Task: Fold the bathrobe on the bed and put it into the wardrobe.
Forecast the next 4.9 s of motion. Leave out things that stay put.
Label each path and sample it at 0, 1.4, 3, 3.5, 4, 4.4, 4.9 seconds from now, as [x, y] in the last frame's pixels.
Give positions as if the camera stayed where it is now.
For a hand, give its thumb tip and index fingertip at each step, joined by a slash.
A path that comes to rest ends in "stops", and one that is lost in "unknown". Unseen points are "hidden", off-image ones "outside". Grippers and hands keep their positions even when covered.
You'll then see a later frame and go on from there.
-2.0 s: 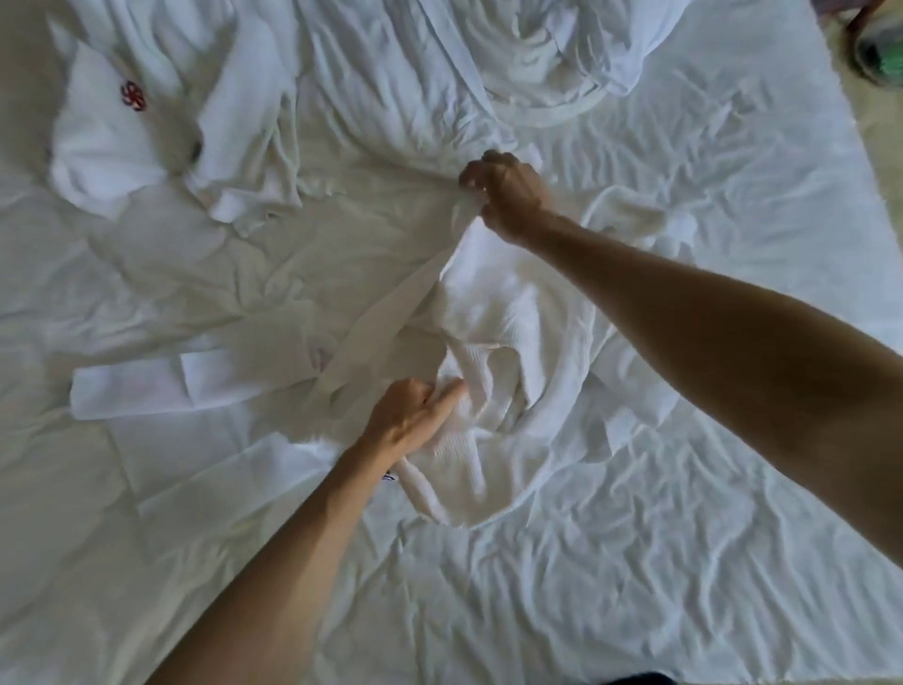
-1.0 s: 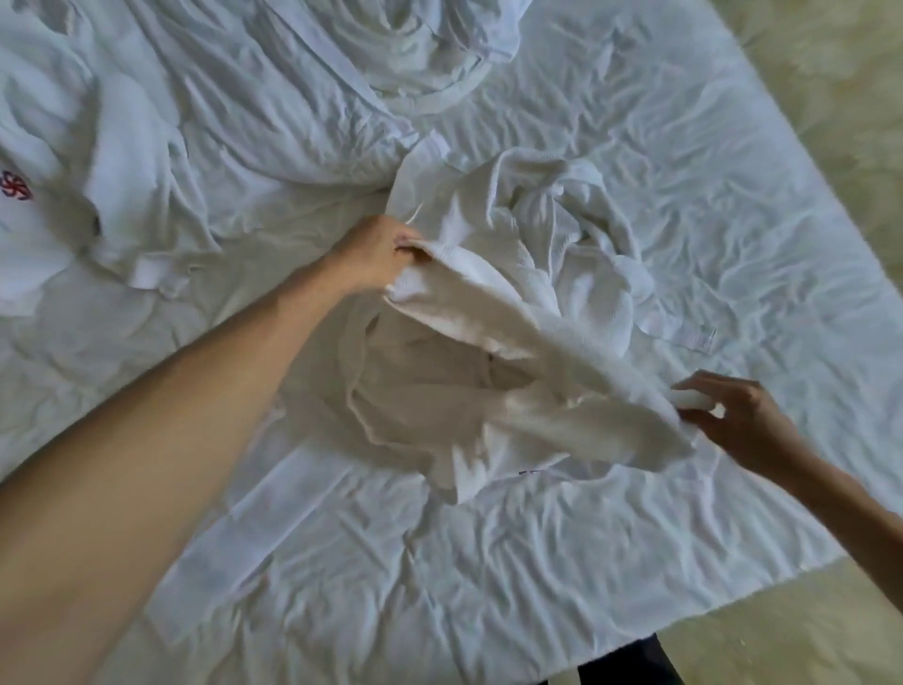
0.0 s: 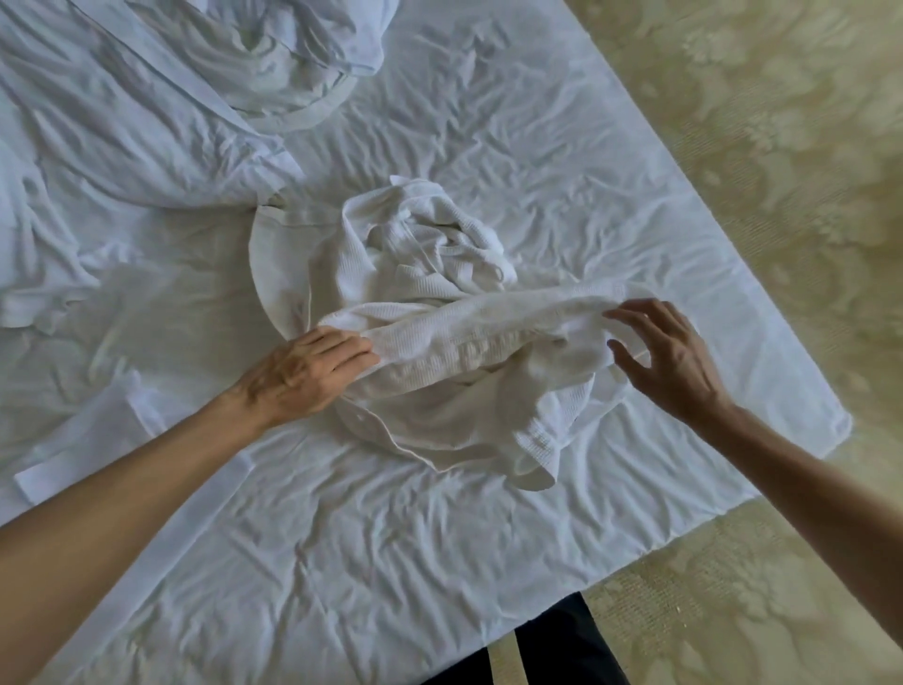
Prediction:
white waffle bathrobe: [451, 339] hidden hidden hidden hidden outside [136, 134]

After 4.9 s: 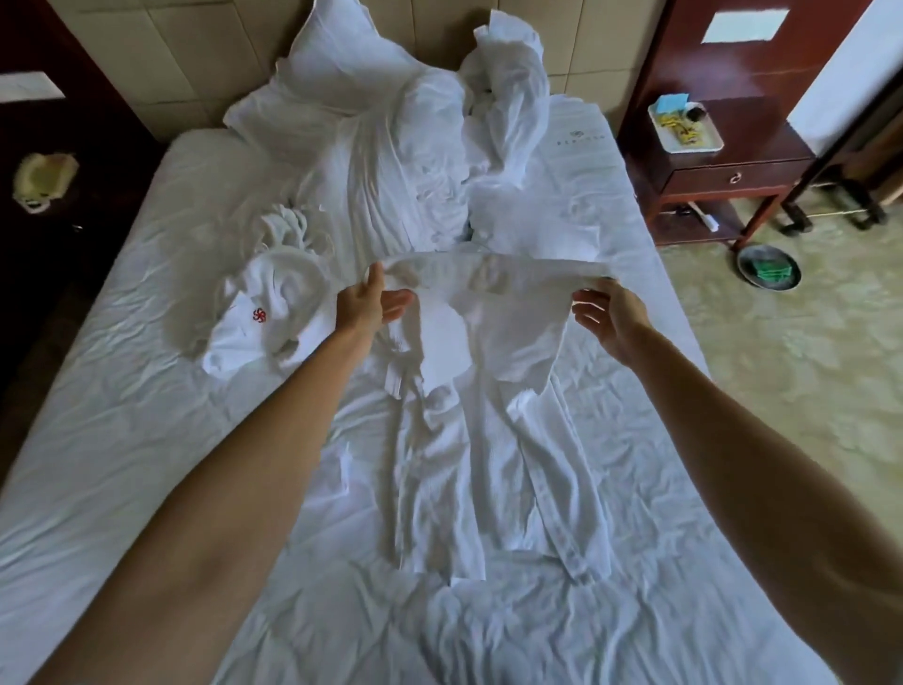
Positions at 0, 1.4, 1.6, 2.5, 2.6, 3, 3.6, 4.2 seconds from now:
white waffle bathrobe: [491, 410] [494, 466] [494, 464] [540, 460] [537, 461] [554, 469] [550, 473] [547, 534]
left hand: [378, 266]/[395, 285] [425, 435]/[389, 446] [434, 426]/[405, 430] [571, 422]/[554, 413] [575, 425]/[554, 415] [521, 437]/[501, 435] [516, 446]/[512, 430] [501, 513]/[516, 504]
right hand: [594, 291]/[583, 292] [386, 509]/[438, 477] [388, 517]/[440, 475] [578, 510]/[568, 510] [579, 512]/[571, 510] [553, 430]/[567, 412] [550, 448]/[550, 434] [594, 520]/[568, 516]

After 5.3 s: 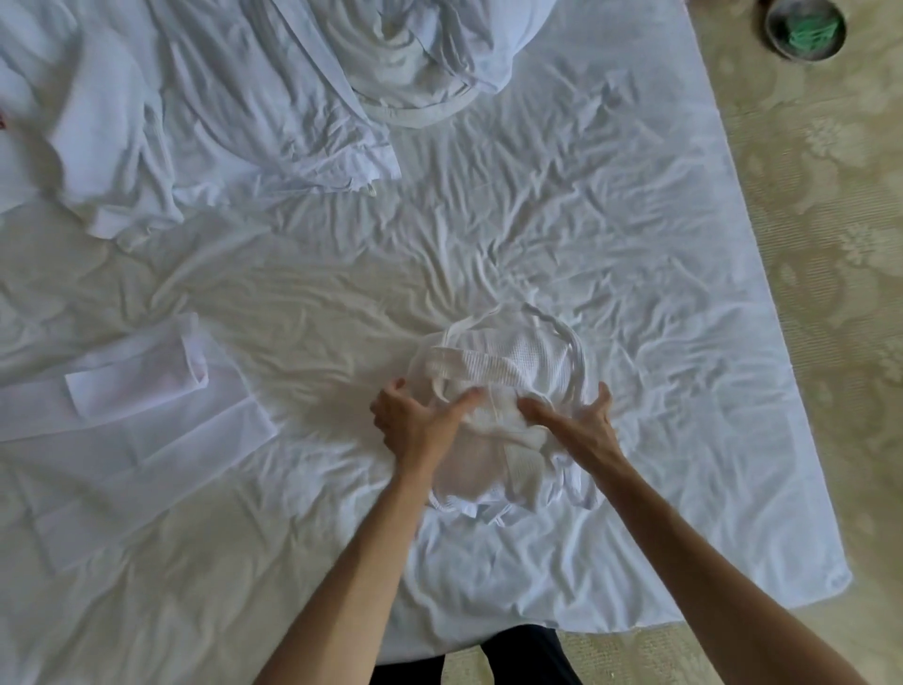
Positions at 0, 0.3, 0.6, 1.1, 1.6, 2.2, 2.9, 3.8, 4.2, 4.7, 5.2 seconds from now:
white waffle bathrobe: [501, 417] [497, 418] [500, 412] [347, 417] outside outside outside stops
white bathrobe with red logo: [85, 127] [85, 127] [85, 127] [85, 127] [85, 127] [85, 127] [85, 127] [85, 127] [89, 113] [56, 209] [74, 339]
left hand: [482, 392]/[406, 386] [479, 390]/[463, 399] [482, 393]/[478, 389] [266, 436]/[283, 425] outside outside outside outside outside outside outside
right hand: [519, 401]/[595, 384] [514, 399]/[513, 393] [511, 397]/[510, 400] [317, 429]/[348, 438] outside outside outside outside outside [45, 258]/[47, 281] [63, 454]/[85, 468]

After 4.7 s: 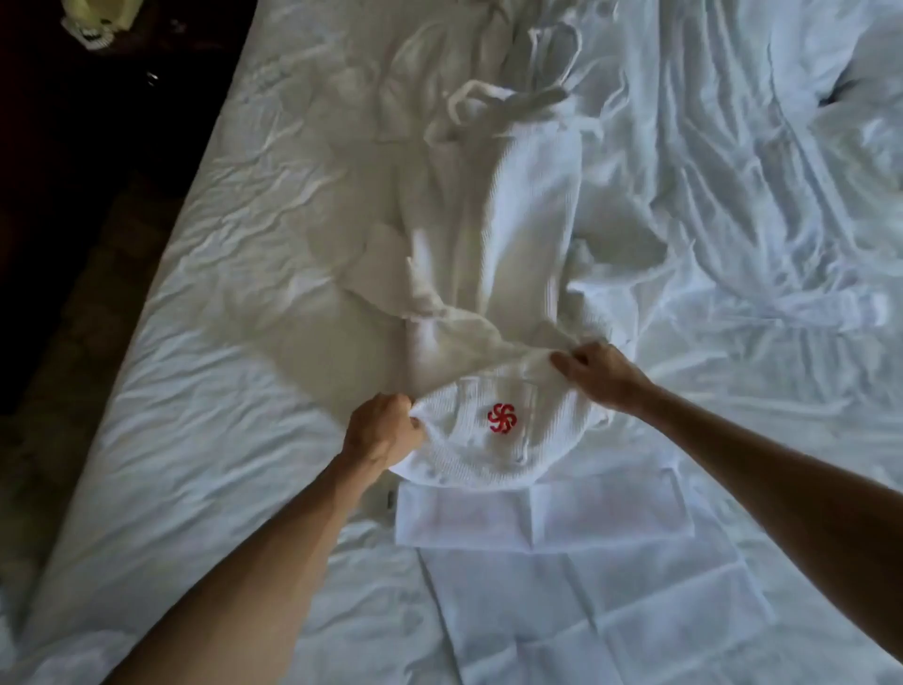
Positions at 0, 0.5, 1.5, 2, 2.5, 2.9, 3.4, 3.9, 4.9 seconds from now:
white bathrobe with red logo: [508, 297] [512, 442] [553, 467] [550, 508] [555, 520] [568, 510] [577, 491] [550, 479] [506, 427]
left hand: [406, 418]/[399, 429] [367, 652]/[368, 629] [577, 637]/[571, 598] outside [527, 662]/[505, 679] outside outside/[664, 634] [570, 517]/[570, 509] [512, 553]/[501, 538]
right hand: [557, 355]/[581, 385] [559, 600]/[591, 628] [721, 642]/[713, 608] [572, 651]/[582, 636] [631, 683]/[644, 639] outside outside/[793, 672] [693, 574]/[686, 541] [622, 458]/[655, 457]

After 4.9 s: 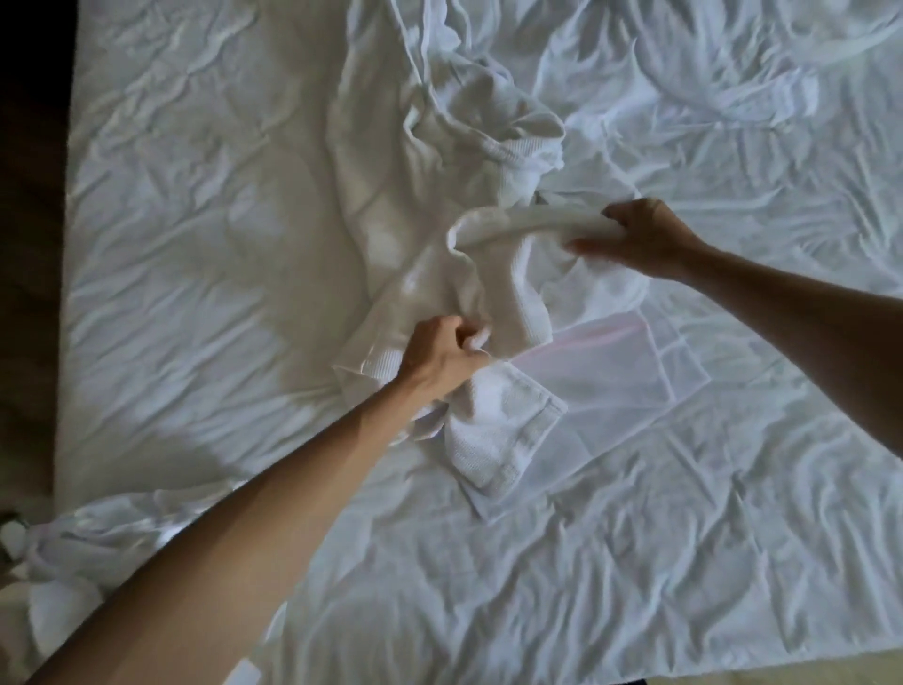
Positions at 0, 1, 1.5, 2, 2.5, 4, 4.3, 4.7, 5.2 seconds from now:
white bathrobe with red logo: [466, 261] [680, 280] [664, 247] [690, 288] [741, 309] [676, 300] [695, 311] [719, 307] [739, 317]
left hand: [482, 356]/[471, 348] [602, 182]/[564, 170] outside/[893, 237] [776, 447]/[765, 359] [659, 375]/[686, 329] [598, 355]/[620, 357] [636, 366]/[611, 360] [613, 329]/[616, 328] [640, 346]/[586, 333]
right hand: [570, 251]/[600, 249] outside [843, 296]/[898, 229] outside outside [836, 422]/[843, 404] [776, 466]/[793, 447] [841, 450]/[843, 438] [834, 435]/outside

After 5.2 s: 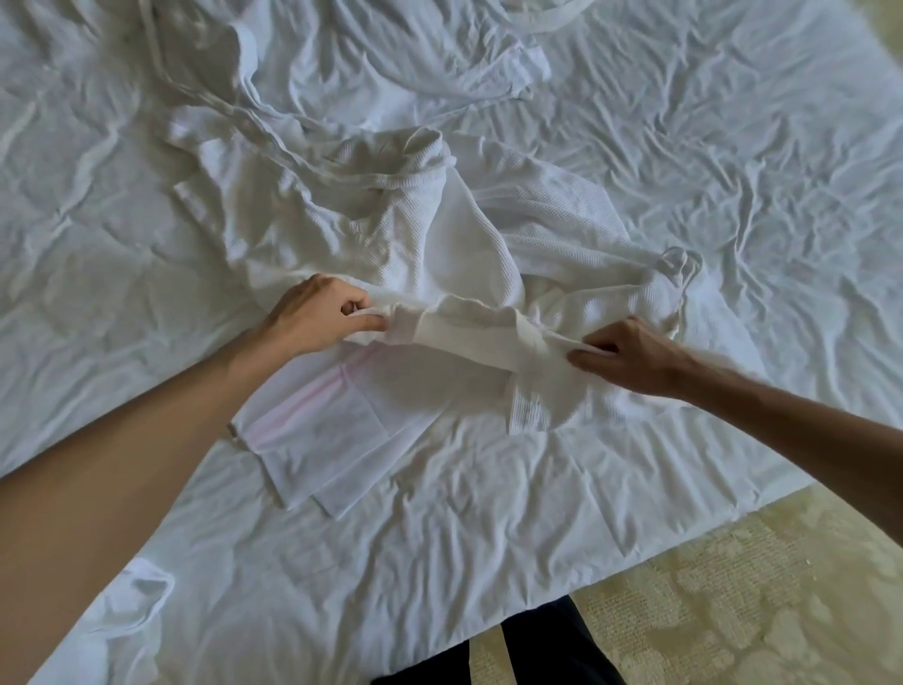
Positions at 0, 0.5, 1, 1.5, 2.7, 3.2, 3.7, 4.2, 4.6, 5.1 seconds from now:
white bathrobe with red logo: [459, 275] [459, 274] [535, 240] hidden hidden hidden hidden [104, 93] [248, 272] [335, 311]
left hand: [392, 323]/[340, 324] [348, 302]/[344, 308] [341, 168]/[251, 191] unknown
right hand: [574, 355]/[617, 367] [584, 341]/[639, 358] [657, 160]/[697, 201] unknown

